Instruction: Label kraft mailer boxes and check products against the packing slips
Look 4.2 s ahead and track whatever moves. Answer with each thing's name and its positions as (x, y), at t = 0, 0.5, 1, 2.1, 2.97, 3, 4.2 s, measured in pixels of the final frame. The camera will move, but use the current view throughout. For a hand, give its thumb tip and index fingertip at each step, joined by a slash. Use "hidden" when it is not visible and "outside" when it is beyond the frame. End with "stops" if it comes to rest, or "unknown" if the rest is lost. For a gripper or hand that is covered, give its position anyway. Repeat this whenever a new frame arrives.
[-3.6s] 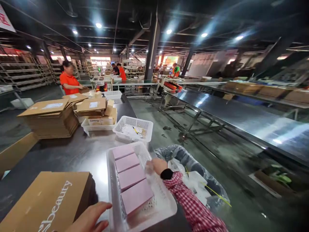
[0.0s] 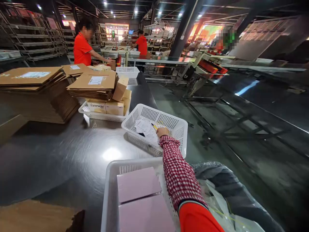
yellow pen: (155, 127) (169, 133) hidden outside outside outside outside
right hand: (156, 132)/(156, 131) (190, 133)/(199, 132) unknown

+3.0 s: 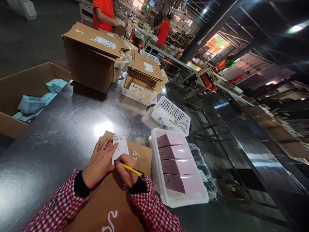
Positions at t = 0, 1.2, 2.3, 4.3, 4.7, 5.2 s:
yellow pen: (130, 169) (137, 170) (135, 167) (186, 116) (178, 124) (178, 124)
white shipping label: (120, 148) (120, 150) (120, 149) hidden (160, 196) (150, 231)
right hand: (119, 163)/(116, 166) (123, 161)/(121, 164) (122, 161)/(121, 166) (207, 128)/(207, 128) (200, 172)/(191, 167) outside

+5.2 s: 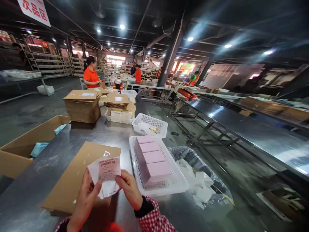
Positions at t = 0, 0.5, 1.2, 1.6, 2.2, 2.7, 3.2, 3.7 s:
white shipping label: (96, 174) (81, 176) (90, 153) (99, 168) (93, 176) stops
pink packing slip: (110, 170) (98, 174) (90, 190) (94, 209) (91, 223) (93, 219) stops
left hand: (102, 177)/(93, 164) (85, 174)/(77, 164) (88, 169)/(92, 166) (95, 185)/(97, 184) (90, 191)/(90, 179) (89, 189)/(85, 173) stops
right hand: (115, 176)/(114, 180) (104, 175)/(107, 178) (100, 187)/(98, 186) (104, 171)/(103, 172) (127, 168)/(127, 155) (162, 183)/(158, 168) (163, 177)/(156, 165) (162, 175)/(156, 164)

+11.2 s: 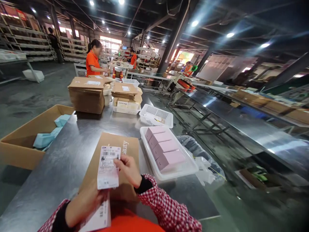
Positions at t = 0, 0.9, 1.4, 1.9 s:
white shipping label: (109, 167) (119, 144) (118, 151) (121, 151)
pink packing slip: (98, 216) (90, 212) (93, 210) (95, 208)
flat kraft mailer box: (112, 168) (112, 168) (113, 167) (118, 168)
left hand: (110, 188)/(114, 183) (97, 185)/(102, 176) unknown
right hand: (113, 160)/(114, 165) (109, 152)/(114, 141) (135, 165)/(135, 163) (139, 172)/(137, 166)

